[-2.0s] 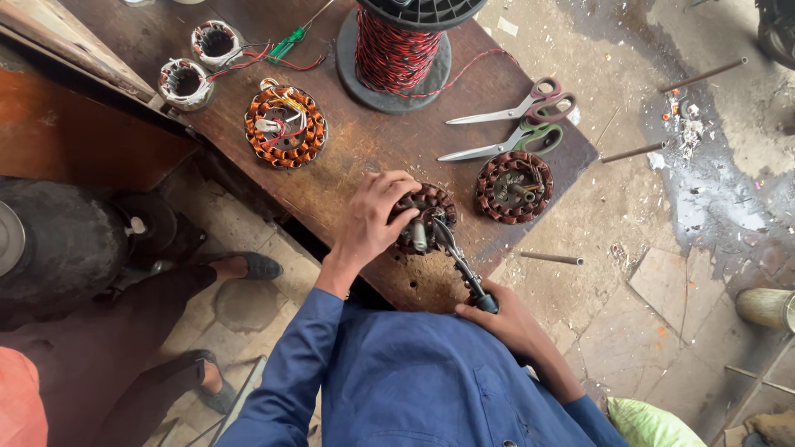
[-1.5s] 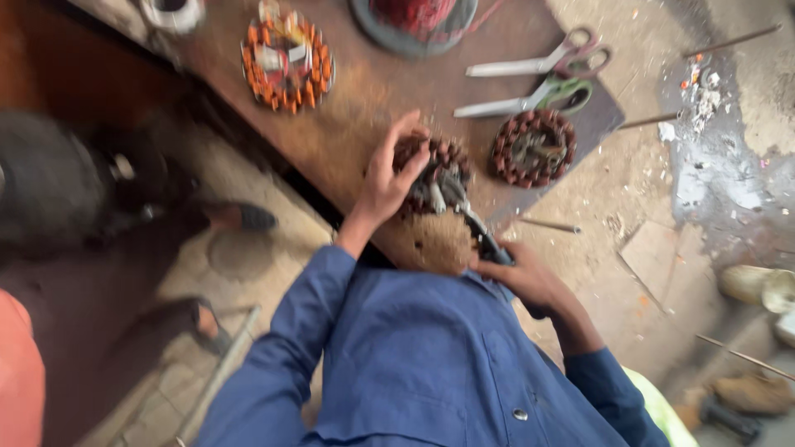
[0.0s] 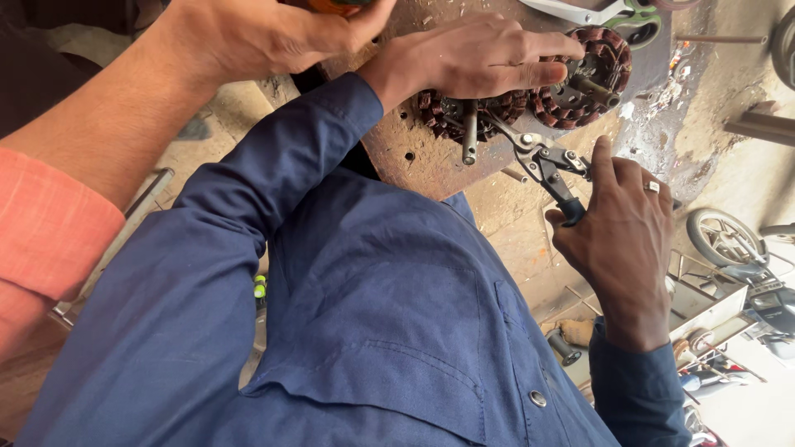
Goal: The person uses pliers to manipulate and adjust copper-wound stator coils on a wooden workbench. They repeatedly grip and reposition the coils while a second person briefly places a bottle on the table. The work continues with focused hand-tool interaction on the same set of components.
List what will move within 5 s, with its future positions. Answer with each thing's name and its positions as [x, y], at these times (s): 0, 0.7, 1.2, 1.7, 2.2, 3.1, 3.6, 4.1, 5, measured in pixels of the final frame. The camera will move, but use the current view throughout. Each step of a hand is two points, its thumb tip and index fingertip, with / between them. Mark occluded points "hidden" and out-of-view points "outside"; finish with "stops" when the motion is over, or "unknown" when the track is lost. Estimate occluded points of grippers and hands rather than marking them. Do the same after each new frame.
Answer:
dark copper-wound stator: [470, 106] [473, 107] [465, 108] [461, 110] [460, 106] [453, 95] [467, 76] stops
black-handled cutting pliers: [547, 166] [554, 163] [545, 169] [545, 163] [535, 160] [531, 162] [518, 136] [510, 136] [507, 135]
left hand: [555, 80]/[577, 47] [562, 91]/[567, 75] [559, 94]/[569, 69] [557, 100]/[566, 81] [553, 86]/[565, 73] [503, 48]/[513, 42] [453, 117]/[470, 70] [472, 91]/[478, 63] [480, 82]/[477, 73]
right hand: [549, 219]/[605, 140] [553, 212]/[591, 150] [538, 219]/[569, 214] [543, 214]/[562, 188] [538, 195]/[557, 174] [498, 191]/[522, 178] [486, 165]/[537, 135] [481, 167]/[535, 136] [480, 169]/[534, 139]

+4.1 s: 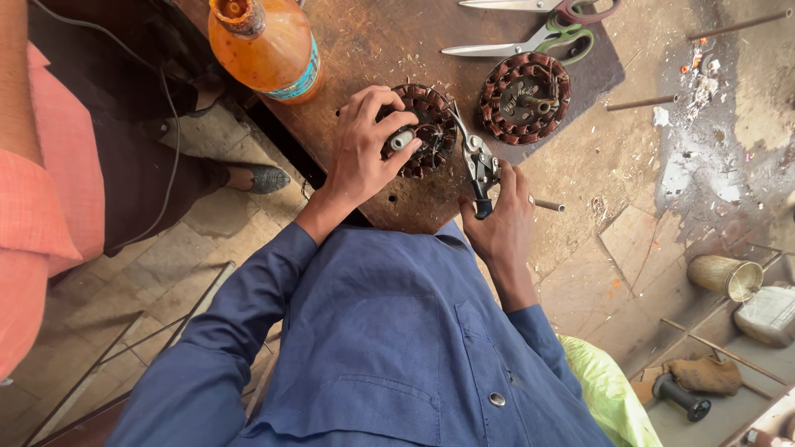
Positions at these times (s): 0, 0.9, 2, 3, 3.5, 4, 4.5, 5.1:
left hand: [418, 142]/[413, 121] [422, 133]/[415, 128] [401, 73]/[403, 69] [279, 203]/[280, 117] [319, 164]/[332, 153] [271, 204]/[289, 186] [359, 160]/[346, 136] [420, 141]/[415, 130]
right hand: [465, 200]/[503, 161] [464, 202]/[504, 163] [462, 202]/[504, 164] [464, 204]/[505, 167] [464, 210]/[506, 172] stops

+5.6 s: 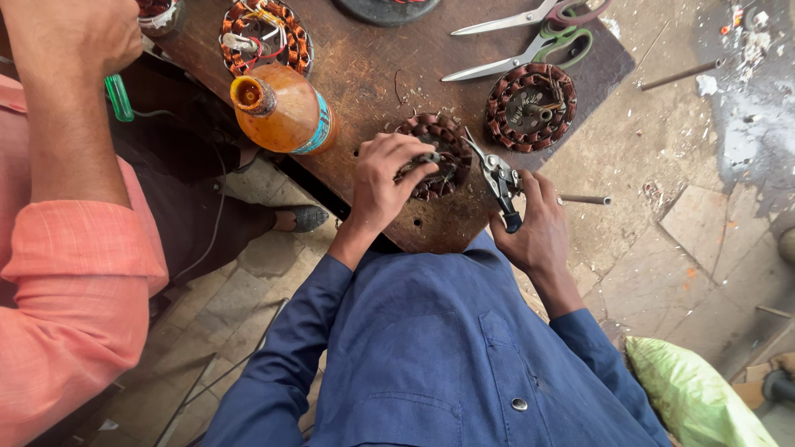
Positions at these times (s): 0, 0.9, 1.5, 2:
left hand: [437, 167]/[431, 148] [451, 186]/[458, 163] [451, 190]/[448, 168] [426, 168]/[425, 160]

